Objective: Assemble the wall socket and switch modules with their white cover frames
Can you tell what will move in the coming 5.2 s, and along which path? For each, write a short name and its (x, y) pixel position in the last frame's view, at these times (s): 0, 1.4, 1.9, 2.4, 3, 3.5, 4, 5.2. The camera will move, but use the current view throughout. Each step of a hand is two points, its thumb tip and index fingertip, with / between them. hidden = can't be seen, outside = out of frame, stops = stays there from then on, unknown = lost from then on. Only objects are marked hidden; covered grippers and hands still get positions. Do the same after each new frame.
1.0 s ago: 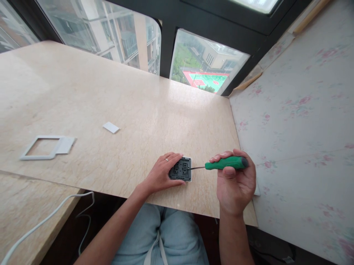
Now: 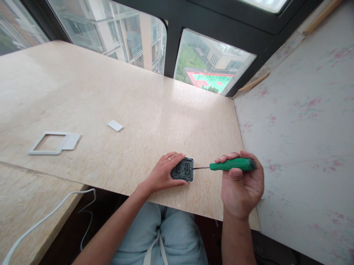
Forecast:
green-handled screwdriver: (228, 165) (213, 164) (215, 167) (211, 171) (210, 168) (208, 174) (214, 171) (217, 172)
right hand: (234, 167)/(243, 155) (216, 174)/(227, 155) (211, 167)/(220, 157) (219, 171)/(212, 152) (205, 157)/(216, 157) (211, 170)/(204, 155) (216, 171)/(212, 146) (221, 171)/(211, 151)

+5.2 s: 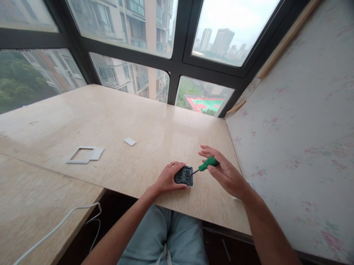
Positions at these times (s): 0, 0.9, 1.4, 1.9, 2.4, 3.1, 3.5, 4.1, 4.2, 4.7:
right hand: (208, 164)/(201, 151) (202, 163)/(202, 153) (201, 166)/(201, 154) (203, 164)/(202, 153) (205, 166)/(203, 154) (210, 162)/(206, 149) (207, 161)/(204, 151) (204, 163)/(201, 153) (206, 163)/(200, 153) (198, 164)/(206, 162)

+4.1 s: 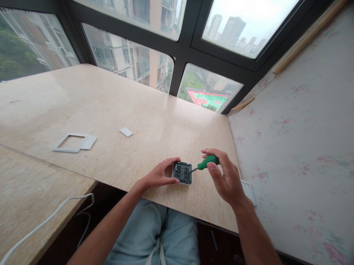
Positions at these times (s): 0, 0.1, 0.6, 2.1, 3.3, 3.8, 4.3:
green-handled screwdriver: (205, 163) (205, 163) (208, 167) (214, 165) (213, 167) (190, 156) (168, 148)
left hand: (178, 182)/(181, 158) (178, 182)/(181, 159) (178, 182)/(180, 159) (179, 183)/(181, 159) (175, 186)/(172, 155) (184, 160)/(177, 150) (170, 155)/(163, 140)
right hand: (209, 163)/(205, 152) (211, 165)/(205, 152) (202, 165)/(211, 163) (211, 165)/(218, 156) (212, 166)/(218, 153) (177, 159)/(183, 146) (187, 171)/(186, 151)

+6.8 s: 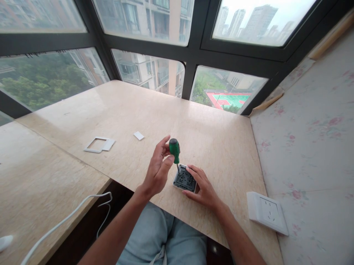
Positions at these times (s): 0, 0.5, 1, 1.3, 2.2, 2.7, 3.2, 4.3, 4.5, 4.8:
green-handled screwdriver: (175, 154) (173, 156) (174, 158) (182, 153) (180, 155) (188, 155) (186, 160) (183, 155) (181, 150) (181, 143)
left hand: (173, 156)/(169, 138) (186, 151)/(179, 152) (189, 158)/(177, 152) (189, 155)/(185, 145) (173, 135)/(187, 149) (189, 138)/(189, 148) (187, 143)/(192, 153) (189, 140)/(188, 142) (181, 135)/(191, 141) (189, 135)/(185, 137)

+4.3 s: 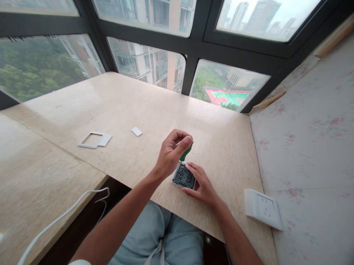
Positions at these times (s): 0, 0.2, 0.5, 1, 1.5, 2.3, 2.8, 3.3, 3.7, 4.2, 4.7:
green-handled screwdriver: (185, 152) (183, 148) (183, 141) (183, 147) (182, 142) (186, 150) (188, 161) (188, 157) (189, 156) (180, 153) (182, 150)
left hand: (191, 138)/(189, 140) (183, 132)/(192, 138) (191, 132)/(187, 134) (183, 133)/(196, 142) (192, 138)/(187, 139) (196, 139)/(190, 142) (191, 136)/(200, 150) (202, 151)/(194, 144) (192, 135)/(202, 144) (191, 140)/(188, 140) (182, 131)/(195, 143)

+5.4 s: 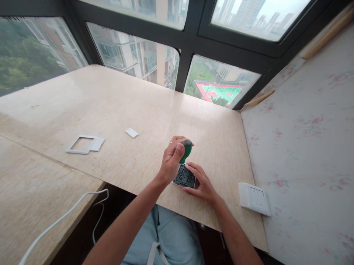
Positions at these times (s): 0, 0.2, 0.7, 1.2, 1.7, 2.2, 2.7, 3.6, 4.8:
green-handled screwdriver: (184, 153) (183, 153) (189, 150) (181, 149) (188, 152) (187, 150) (183, 155) (194, 155) (169, 170)

